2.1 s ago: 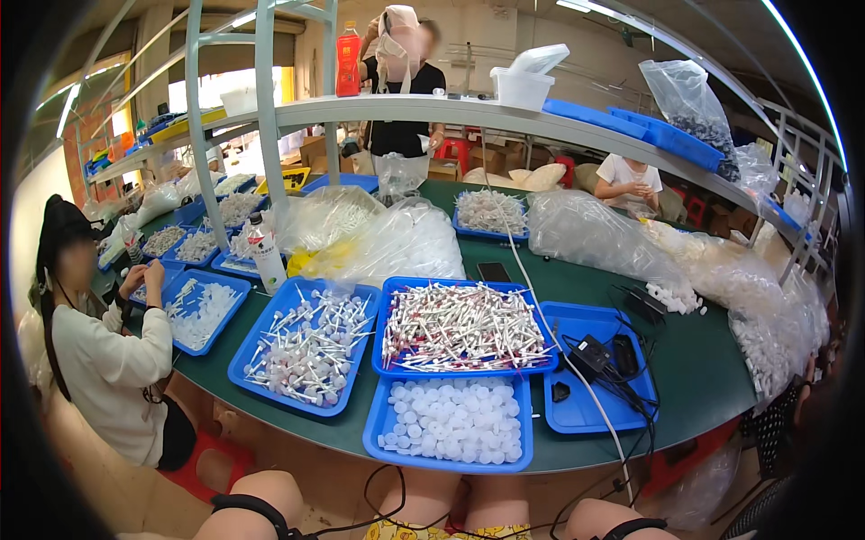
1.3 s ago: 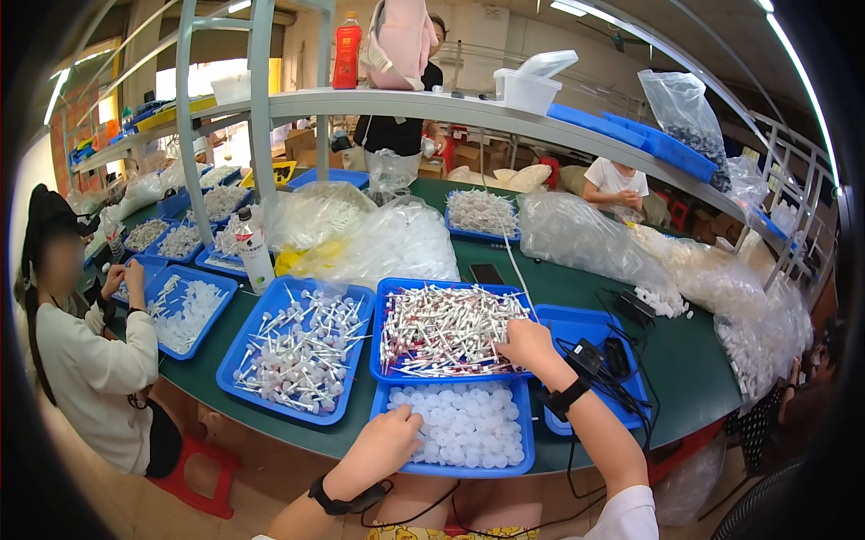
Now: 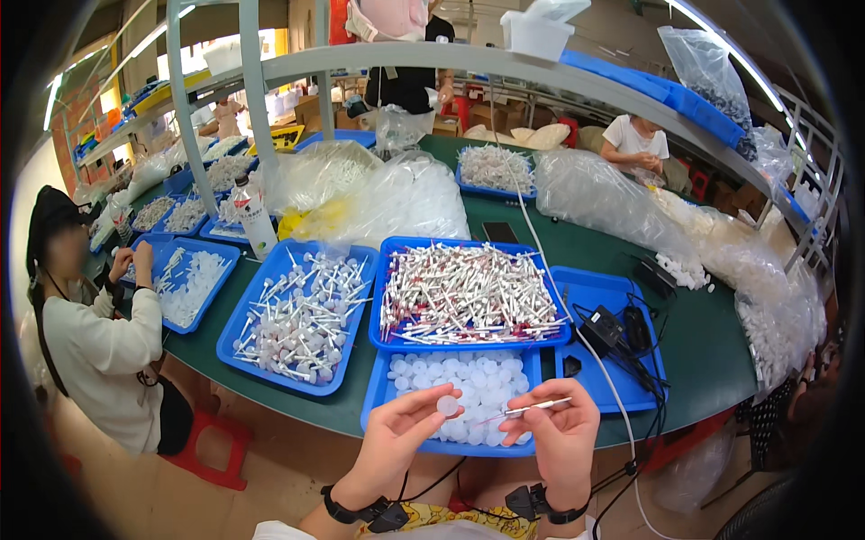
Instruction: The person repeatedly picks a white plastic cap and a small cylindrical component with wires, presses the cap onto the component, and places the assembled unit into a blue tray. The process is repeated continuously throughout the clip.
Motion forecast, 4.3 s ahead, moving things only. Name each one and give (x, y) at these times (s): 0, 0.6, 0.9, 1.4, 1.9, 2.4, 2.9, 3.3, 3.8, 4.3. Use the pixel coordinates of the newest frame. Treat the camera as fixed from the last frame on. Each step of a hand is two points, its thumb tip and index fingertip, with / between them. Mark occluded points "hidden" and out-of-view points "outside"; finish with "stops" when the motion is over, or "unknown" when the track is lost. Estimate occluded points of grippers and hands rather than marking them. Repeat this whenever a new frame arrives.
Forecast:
white plastic cap: (447, 405) (456, 414) (454, 410) (466, 423) (467, 427) (462, 434) (457, 446) hidden hidden hidden
white cylindrical component with wires: (538, 406) (518, 416) (497, 422) (487, 425) (477, 429) (474, 434) (478, 447) hidden hidden hidden
left hand: (441, 416)/(447, 386) (444, 424)/(457, 396) (447, 420)/(455, 394) (457, 434)/(470, 406) (460, 436)/(469, 409) (456, 439)/(467, 415) (445, 454)/(456, 432) (329, 369)/(321, 340) (417, 425)/(418, 410) (420, 425)/(430, 407)
right hand: (523, 412)/(528, 390) (494, 420)/(511, 404) (492, 430)/(505, 415) (482, 437)/(489, 416) (479, 439)/(481, 414) (474, 440)/(476, 432) (469, 447)/(458, 449) (489, 365)/(492, 361) (450, 305)/(462, 306) (502, 270)/(498, 275)

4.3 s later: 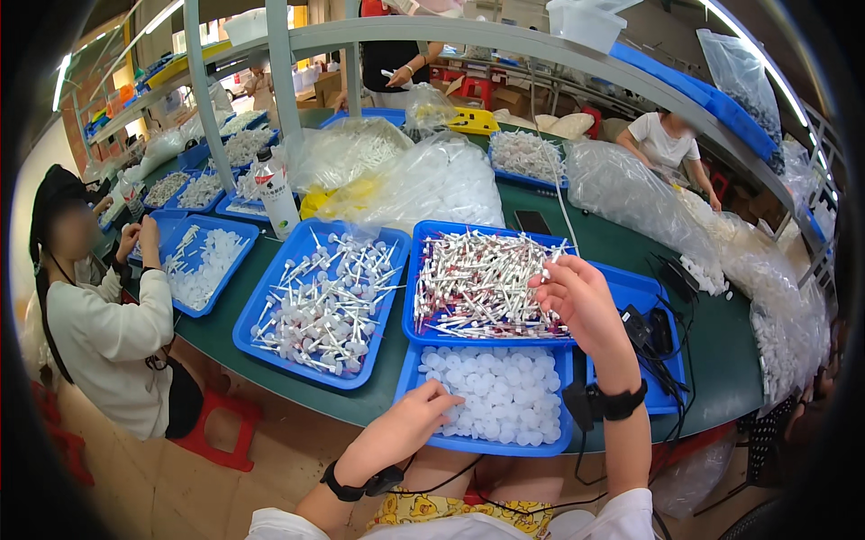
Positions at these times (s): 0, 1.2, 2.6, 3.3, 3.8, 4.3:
white cylindrical component with wires: (553, 261) (557, 413) (524, 436) hidden hidden hidden
left hand: (448, 420)/(460, 402) (470, 436)/(475, 403) (479, 442)/(484, 421) (351, 355)/(340, 331) (454, 412)/(452, 396) (456, 408)/(448, 397)
right hand: (547, 265)/(541, 269) (529, 419)/(540, 403) (496, 437)/(501, 425) (522, 413)/(526, 391) (503, 316)/(505, 310) (508, 307)/(511, 296)

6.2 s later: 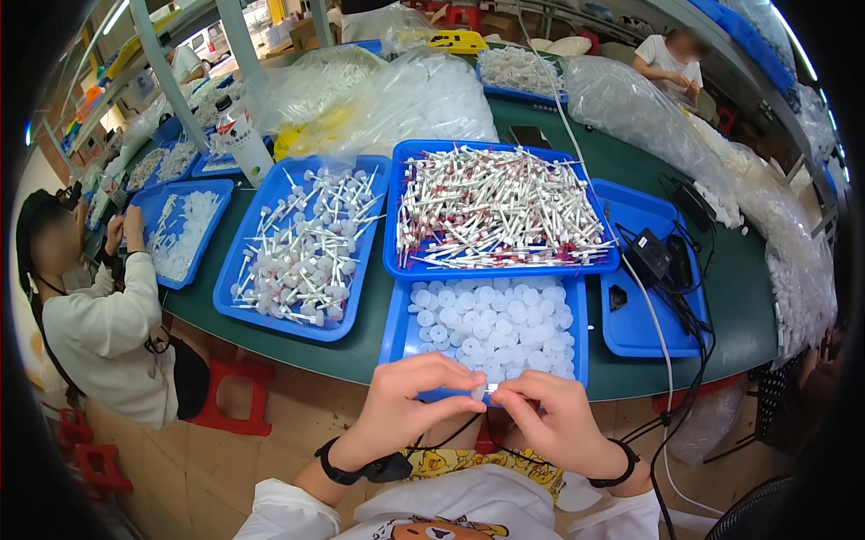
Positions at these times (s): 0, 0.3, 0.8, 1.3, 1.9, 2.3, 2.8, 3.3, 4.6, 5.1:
white plastic cap: hidden hidden hidden hidden (441, 354) (425, 358) (432, 364) (442, 364) (465, 401) (353, 288)
white cylindrical component with wires: hidden hidden hidden hidden (496, 375) (501, 379) (498, 369) (490, 376) (478, 405) (376, 278)
left hand: (477, 407)/(477, 383) (473, 411)/(472, 387) (355, 297)/(348, 271) (443, 353)/(448, 331) (427, 370)/(442, 334) (420, 366)/(414, 353) (421, 372)/(436, 351) (451, 382)/(438, 349) (469, 417)/(462, 394) (358, 301)/(346, 270)
right hand: (493, 402)/(492, 391) (491, 397)/(480, 414) (536, 314)/(541, 287) (461, 236)/(471, 231) (502, 387)/(502, 369) (503, 388)/(504, 372) (506, 382)/(508, 366) (520, 401)/(505, 370) (484, 405)/(475, 421) (485, 381)/(496, 318)

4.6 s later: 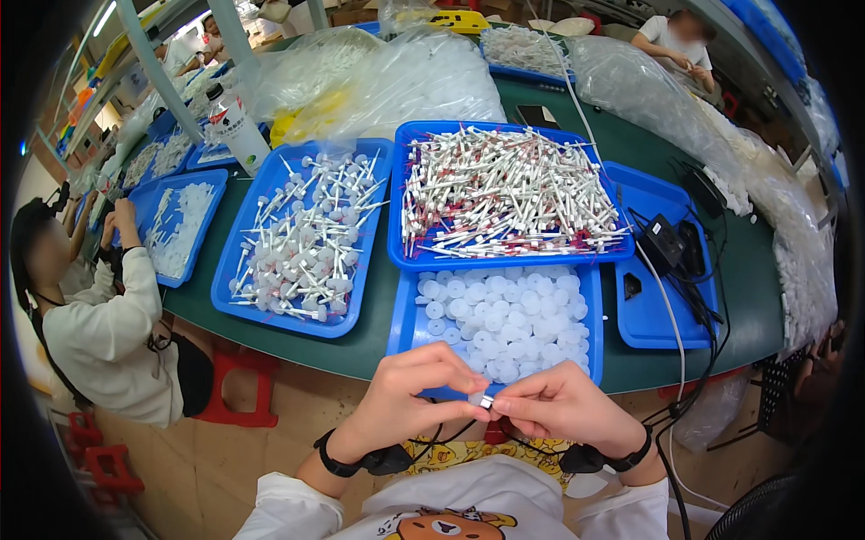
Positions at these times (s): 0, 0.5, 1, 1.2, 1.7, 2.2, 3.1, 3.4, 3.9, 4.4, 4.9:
white plastic cap: (477, 398) (357, 281) hidden hidden hidden hidden hidden hidden hidden hidden hidden
white cylindrical component with wires: (491, 402) (382, 271) hidden hidden hidden hidden hidden hidden hidden hidden hidden
white cylindrical component with wires: hidden hidden hidden hidden hidden (537, 349) (518, 375) (496, 381) (507, 377) hidden hidden
left hand: (481, 415)/(474, 391) (363, 295)/(349, 263) (446, 341)/(446, 316) (460, 338)/(452, 318) (468, 311)/(458, 292) (473, 315)/(479, 290) (463, 385)/(480, 349) (474, 396)/(485, 361) (469, 387)/(475, 365) (388, 319)/(378, 290) (456, 342)/(451, 327)
right hand: (498, 402)/(488, 418) (500, 379)/(510, 312) (514, 235)/(513, 233) (496, 193)/(490, 187) (496, 174)/(500, 164) (542, 369)/(540, 346) (527, 393)/(505, 365) (502, 390)/(498, 368) (490, 375)/(483, 378) (512, 209)/(527, 207) (528, 235)/(540, 234)

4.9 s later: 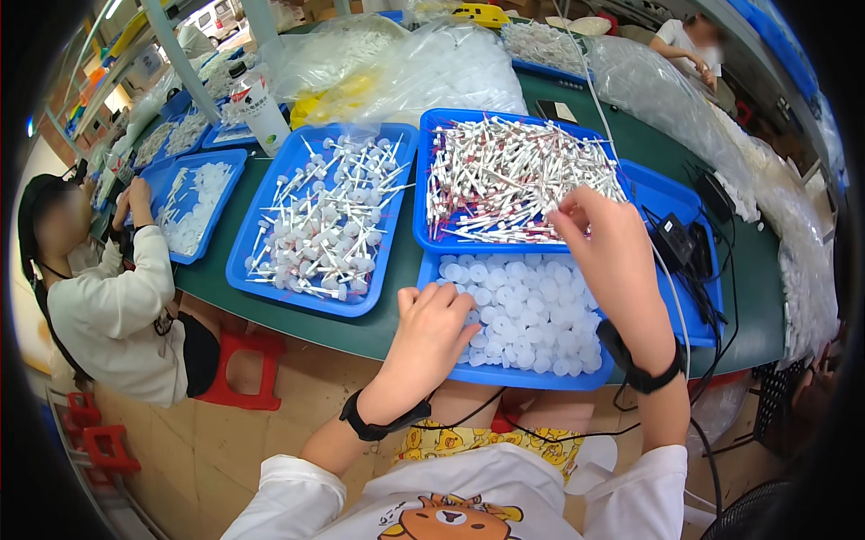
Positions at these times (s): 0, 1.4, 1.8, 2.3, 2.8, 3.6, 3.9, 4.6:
white plastic cap: hidden (508, 364) (509, 381) (399, 284) (348, 255) hidden hidden hidden
white cylindrical component with wires: hidden (525, 366) (524, 378) (430, 262) (380, 243) hidden hidden hidden
white cylindrical component with wires: hidden hidden hidden hidden hidden (547, 305) (558, 328) (541, 357)
left hand: (474, 326)/(471, 311) (503, 378)/(509, 350) (505, 398)/(512, 376) (406, 300)/(402, 277) (346, 266)/(341, 244) (460, 305)/(452, 290) (460, 305)/(450, 295) (472, 341)/(483, 318)
right hand: (552, 224)/(564, 223) (539, 382)/(538, 360) (527, 378)/(514, 388) (550, 262)/(555, 257) (524, 197)/(528, 193) (563, 317)/(568, 305) (571, 343)/(576, 331) (552, 372)/(559, 357)

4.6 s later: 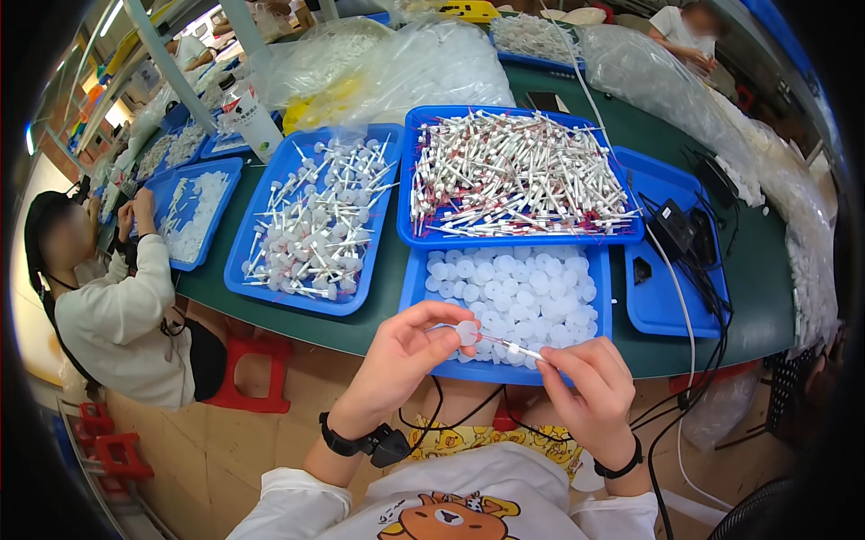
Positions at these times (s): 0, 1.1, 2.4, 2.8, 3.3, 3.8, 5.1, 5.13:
white plastic cap: (466, 332) (502, 374) hidden hidden hidden hidden hidden hidden
white cylindrical component with wires: (528, 352) (523, 377) hidden hidden hidden hidden hidden hidden
white plastic cap: hidden hidden hidden hidden hidden (477, 349) (496, 372) (497, 372)
left hand: (456, 337)/(468, 314) (490, 388)/(505, 358) (338, 278)/(324, 255) (466, 328)/(468, 314) (475, 342)/(476, 323) (480, 365)/(472, 333) (494, 391)/(490, 359) (494, 391)/(490, 359)
right hand: (542, 368)/(546, 352) (535, 390)/(540, 369) (586, 260)/(592, 250) (497, 190)/(505, 182) (479, 183)/(485, 176) (530, 345)/(543, 316) (543, 351)/(553, 339) (544, 350)/(553, 338)

